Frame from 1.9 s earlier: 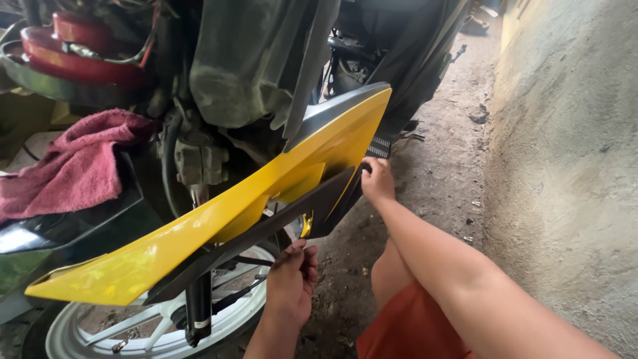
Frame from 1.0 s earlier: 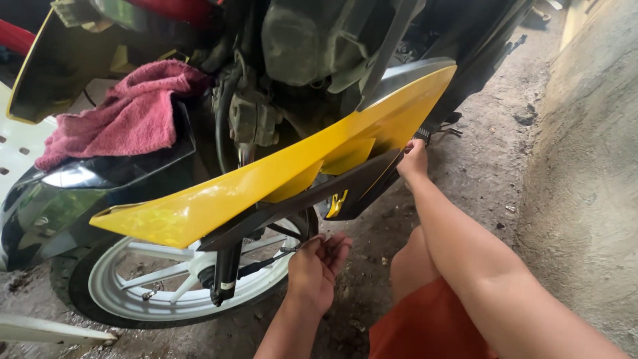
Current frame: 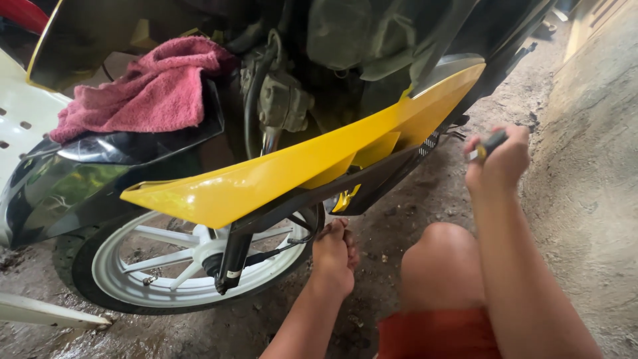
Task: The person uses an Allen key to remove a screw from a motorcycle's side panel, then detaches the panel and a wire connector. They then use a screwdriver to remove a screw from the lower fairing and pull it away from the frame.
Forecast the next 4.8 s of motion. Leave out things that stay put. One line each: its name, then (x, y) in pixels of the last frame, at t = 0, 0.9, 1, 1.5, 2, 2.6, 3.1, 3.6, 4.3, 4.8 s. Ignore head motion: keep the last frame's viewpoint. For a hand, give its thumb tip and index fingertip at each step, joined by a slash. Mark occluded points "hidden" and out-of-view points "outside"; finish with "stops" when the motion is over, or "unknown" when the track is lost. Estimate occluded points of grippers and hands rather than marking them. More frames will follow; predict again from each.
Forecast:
black and yellow screwdriver: (486, 147) (395, 204) (399, 202) (410, 192) (385, 192) (336, 254) (321, 247) (325, 237) (334, 216) (330, 221)
yellow and black motorcycle fairing: (329, 162) (329, 145) (330, 142) (330, 149) (335, 161) (324, 137) (312, 140) (320, 137) (301, 145) (301, 145)
left hand: (338, 220)/(346, 224) (226, 206)/(221, 216) (222, 203)/(219, 198) (245, 208)/(243, 210) (254, 210)/(254, 214) (255, 200)/(252, 211) (261, 204)/(260, 218) (267, 212)/(264, 212) (298, 238)/(309, 234) (298, 230)/(304, 230)
right hand: (506, 132)/(501, 132) (401, 173)/(405, 171) (405, 172)/(411, 166) (423, 152)/(415, 153) (404, 159)/(391, 162) (332, 232)/(331, 220) (309, 225)/(305, 226) (320, 211)/(320, 214) (332, 209)/(333, 205) (328, 218)/(335, 213)

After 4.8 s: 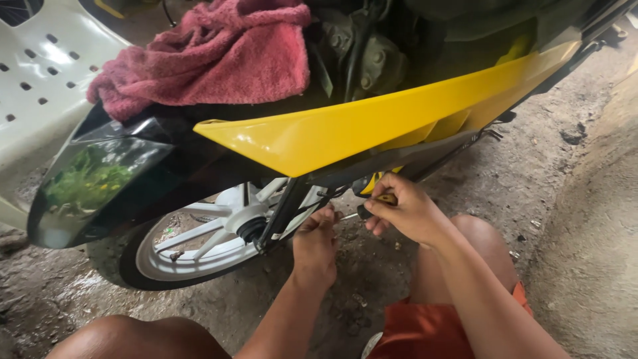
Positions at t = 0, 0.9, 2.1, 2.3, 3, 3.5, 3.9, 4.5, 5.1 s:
black and yellow screwdriver: (369, 207) (366, 208) (375, 217) (384, 208) (381, 202) (376, 204) stops
left hand: (329, 211)/(335, 212) (328, 208)/(330, 210) (374, 195)/(384, 192) (381, 190)/(391, 192) (376, 193)/(385, 199) (378, 209)/(376, 211) (378, 200)/(375, 212) (376, 206)/(373, 214) (374, 198)/(379, 199)
right hand: (368, 203)/(374, 200) (368, 196)/(370, 198) (365, 224)/(371, 213) (375, 213)/(376, 205) (384, 202)/(385, 197) (384, 190)/(381, 193) (386, 185)/(382, 193) stops

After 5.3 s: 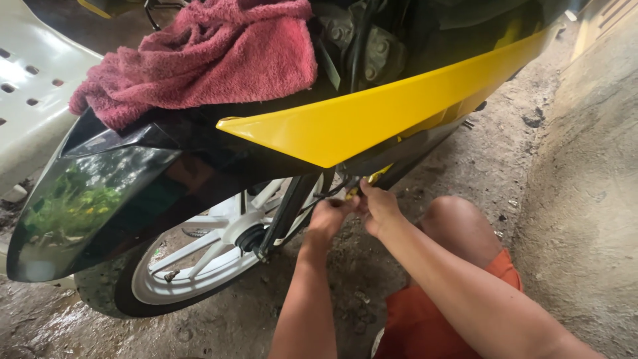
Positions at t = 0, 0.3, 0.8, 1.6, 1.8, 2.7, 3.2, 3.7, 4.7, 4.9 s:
left hand: (357, 200)/(352, 206) (357, 200)/(360, 205) (362, 214)/(356, 211) (365, 212)/(359, 212) (359, 208)/(359, 220) (348, 189)/(357, 207) (358, 202)/(357, 209) (358, 197)/(350, 188) (353, 182)/(363, 199) (354, 182)/(355, 194)
right hand: (363, 181)/(361, 183) (361, 183)/(357, 188) (363, 184)/(357, 188) (363, 185)/(358, 189) (364, 183)/(357, 188) (362, 182)/(358, 187) (360, 182)/(358, 186) (364, 176)/(354, 181) stops

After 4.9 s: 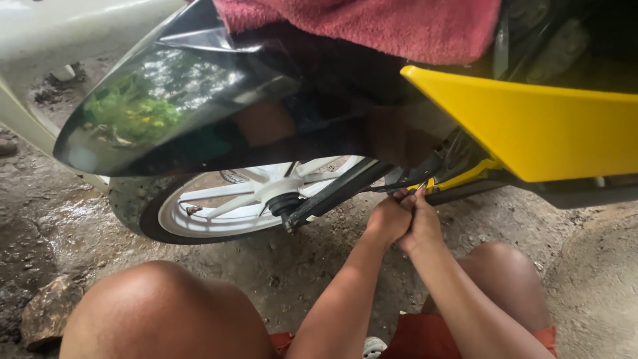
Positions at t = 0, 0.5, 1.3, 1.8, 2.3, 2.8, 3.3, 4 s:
black and yellow screwdriver: hidden (398, 210) (434, 216) (424, 205) (410, 205) (414, 209) (440, 196) (433, 210)
left hand: (413, 196)/(406, 207) (387, 204)/(390, 213) (385, 186)/(402, 190) (389, 189)/(404, 184) (399, 195)/(414, 184) (401, 196)/(416, 189) (419, 192)/(424, 194) (425, 168)/(430, 190)
right hand: (422, 188)/(407, 191) (408, 192)/(398, 199) (423, 211)/(422, 212) (406, 211)/(417, 199) (399, 209)/(409, 197) (406, 210)/(414, 204) (424, 193)/(430, 193) (439, 202)/(436, 185)

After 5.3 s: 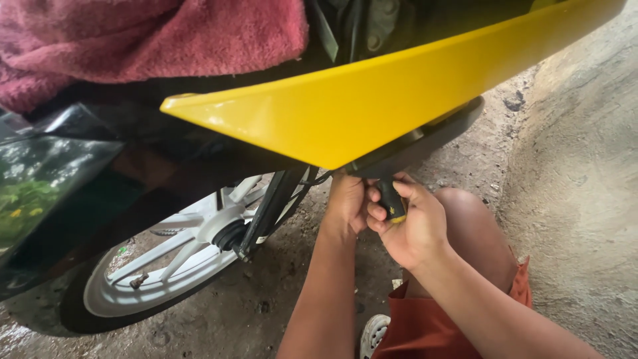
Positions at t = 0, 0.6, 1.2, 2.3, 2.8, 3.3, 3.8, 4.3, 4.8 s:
black and yellow screwdriver: (391, 198) (397, 184) (386, 183) (400, 156) (393, 158) (395, 151) (376, 146) (379, 135) (376, 135)
left hand: (368, 161)/(373, 173) (380, 156)/(383, 161) (384, 144)/(382, 146) (386, 139)/(402, 125) (378, 151)/(393, 146) (370, 160)/(389, 166) (391, 142)/(364, 165) (383, 144)/(384, 149) (392, 141)/(391, 155)
right hand: (400, 185)/(388, 180) (408, 165)/(392, 161) (401, 169)/(388, 165) (417, 141)/(400, 137) (411, 137)/(398, 137) (411, 129)/(402, 129) (402, 125)/(395, 125) (404, 121)/(388, 118) (407, 125)/(393, 124)

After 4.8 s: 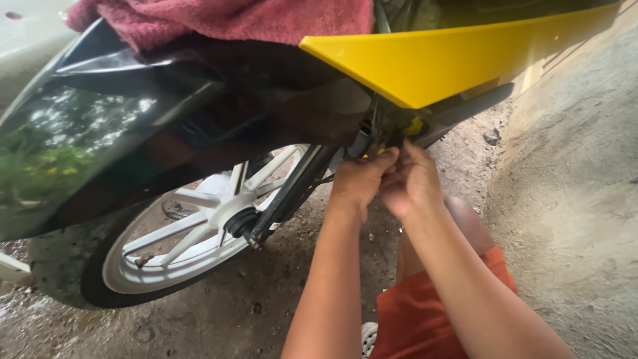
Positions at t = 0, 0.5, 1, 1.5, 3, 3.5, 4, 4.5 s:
black and yellow screwdriver: (380, 148) (381, 149) (395, 153) (391, 153) (397, 163) (393, 164) stops
right hand: (408, 142)/(395, 140) (402, 142)/(385, 142) (409, 145)/(389, 144) (408, 147)/(391, 145) (406, 153)/(398, 156) stops

